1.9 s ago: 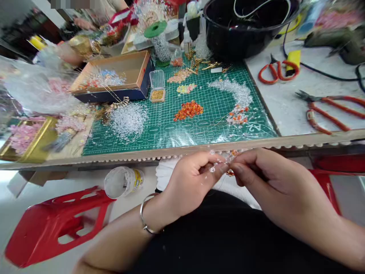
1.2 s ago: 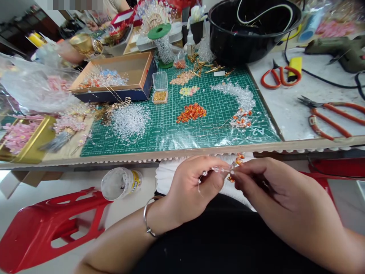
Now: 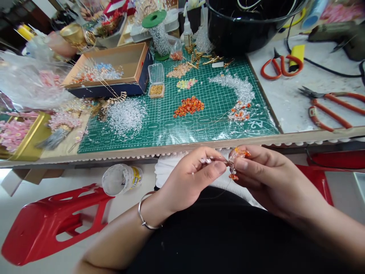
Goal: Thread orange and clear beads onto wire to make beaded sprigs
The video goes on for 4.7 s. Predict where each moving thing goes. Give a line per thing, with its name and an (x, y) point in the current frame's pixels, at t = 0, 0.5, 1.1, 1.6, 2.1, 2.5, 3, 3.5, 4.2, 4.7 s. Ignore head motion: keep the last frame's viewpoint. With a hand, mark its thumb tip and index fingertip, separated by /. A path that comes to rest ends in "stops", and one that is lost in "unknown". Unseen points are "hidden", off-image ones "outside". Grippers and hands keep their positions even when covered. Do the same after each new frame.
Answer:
orange and clear beaded wire sprig: (233, 162) (237, 154) (226, 154) (226, 147) (240, 139) (235, 154) hidden hidden (237, 197) (244, 173)
left hand: (228, 164)/(223, 167) (222, 171)/(229, 173) (225, 158)/(219, 164) (220, 160)/(217, 164) (213, 164)/(213, 173) (230, 171)/(222, 174) (245, 152)/(255, 138) (232, 178)/(221, 184) (243, 193)/(231, 193) (256, 181)/(239, 174)
right hand: (234, 159)/(234, 168) (237, 152)/(239, 162) (227, 152)/(229, 163) (224, 139)/(234, 153) (239, 132)/(250, 148) (220, 161)/(230, 170) (221, 177)/(233, 186) unknown

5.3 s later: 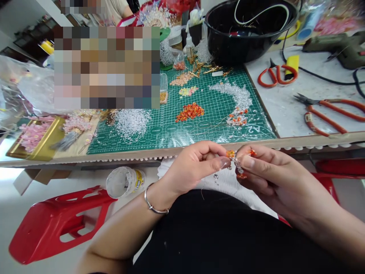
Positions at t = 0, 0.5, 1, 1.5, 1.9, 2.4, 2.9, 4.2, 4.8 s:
orange and clear beaded wire sprig: (236, 162) (233, 185) (233, 182) (258, 185) (257, 171) (233, 182) (245, 164) (233, 152) (228, 160)
left hand: (236, 165)/(226, 160) (226, 174)/(225, 175) (226, 169)/(230, 170) (243, 170)/(245, 175) (246, 173)/(246, 181) (247, 162)/(241, 165) (260, 188)/(245, 181) (238, 165)/(233, 159) (229, 161)/(225, 172)
right hand: (237, 155)/(239, 168) (236, 183)/(242, 195) (245, 184)/(243, 189) (247, 184)/(244, 189) (240, 179)/(239, 184) (248, 184)/(239, 187) (251, 162)/(255, 174) (235, 146)/(242, 163) (229, 157)/(233, 172)

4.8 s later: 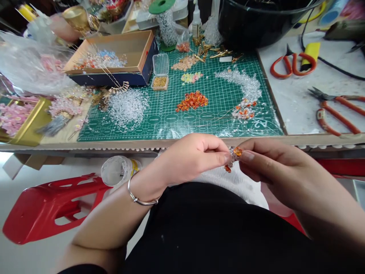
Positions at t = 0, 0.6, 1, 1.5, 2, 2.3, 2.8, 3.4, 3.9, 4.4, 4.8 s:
orange and clear beaded wire sprig: (233, 156) (230, 172) (237, 154) (241, 144) (238, 149) (236, 152) (233, 157) (223, 162) (219, 190) (230, 191) (243, 184)
left hand: (235, 157)/(229, 169) (218, 164)/(216, 175) (226, 155)/(229, 161) (225, 167)/(219, 175) (239, 170)/(227, 175) (231, 167)/(219, 171) (219, 169)/(217, 172) (230, 183)/(224, 185) (230, 167)/(222, 173) (234, 182)/(232, 179) (233, 195)/(236, 188)
right hand: (236, 154)/(236, 169) (227, 168)/(224, 175) (239, 150)/(240, 162) (241, 141)/(245, 154) (226, 173)/(245, 185) (227, 177)/(238, 184) (237, 159)/(237, 172) (227, 165)/(227, 175) (227, 186)/(230, 194) (246, 193)/(242, 199) (247, 186)/(248, 190)

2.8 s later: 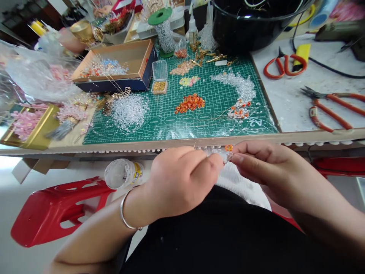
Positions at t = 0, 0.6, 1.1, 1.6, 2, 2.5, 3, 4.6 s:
orange and clear beaded wire sprig: (227, 154) (218, 158) (214, 184) (224, 186) (236, 178) (232, 144) (237, 141) hidden
left hand: (213, 164)/(212, 167) (222, 176)/(218, 179) (223, 162)/(216, 168) (228, 176)/(227, 174) (227, 189)/(231, 183) (224, 176)/(221, 179) (194, 154)/(199, 153) (237, 182)/(234, 183)
right hand: (230, 155)/(232, 168) (221, 161)/(222, 171) (222, 181)/(226, 189) (239, 186)/(235, 192) (240, 179)/(240, 183) (237, 144)/(237, 151) (242, 142)/(242, 149) unknown

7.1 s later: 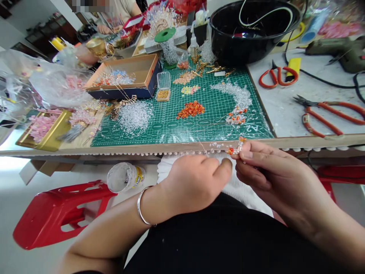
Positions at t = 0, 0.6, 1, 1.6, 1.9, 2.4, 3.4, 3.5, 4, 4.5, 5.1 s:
orange and clear beaded wire sprig: (235, 148) (230, 160) (223, 174) (231, 158) (233, 153) (238, 148) (228, 171) (229, 170) (231, 161) (231, 159) (230, 162)
left hand: (219, 171)/(227, 162) (230, 165)/(213, 164) (232, 167)/(202, 168) (209, 178)/(204, 185) (218, 189)/(219, 200) (192, 167)/(197, 162) (221, 185)/(217, 188) (219, 186)/(216, 191) (217, 177)/(205, 183) (215, 186)/(214, 189) (212, 166)/(206, 174)
right hand: (239, 151)/(245, 163) (233, 159)/(236, 173) (226, 174)/(234, 186) (238, 160)/(234, 170) (240, 156)/(236, 160) (245, 152)/(243, 160) (236, 169)/(232, 175) (236, 168)/(233, 174) (237, 164)/(237, 172) (239, 161)/(237, 167) (238, 163)/(236, 168)

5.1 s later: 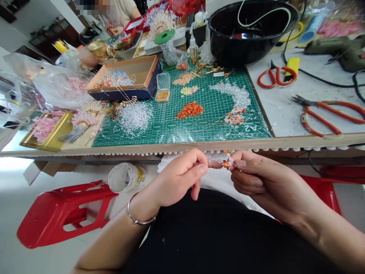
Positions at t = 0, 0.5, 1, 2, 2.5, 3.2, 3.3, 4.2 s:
orange and clear beaded wire sprig: (228, 161) (228, 154) (231, 149) (227, 170) (215, 163) (221, 177) (222, 178) (220, 164)
left hand: (209, 165)/(203, 173) (204, 167)/(202, 174) (178, 159)/(184, 153) (230, 171)/(228, 172) (220, 160)/(212, 168) (226, 163)/(214, 175) (224, 164)/(212, 175) (222, 167)/(211, 171)
right hand: (235, 162)/(233, 167) (235, 156)/(236, 164) (237, 152)/(235, 159) (235, 153)/(225, 164) (226, 164)/(222, 164) (218, 177)/(210, 165) (219, 175)/(213, 169) (231, 178)/(215, 174)

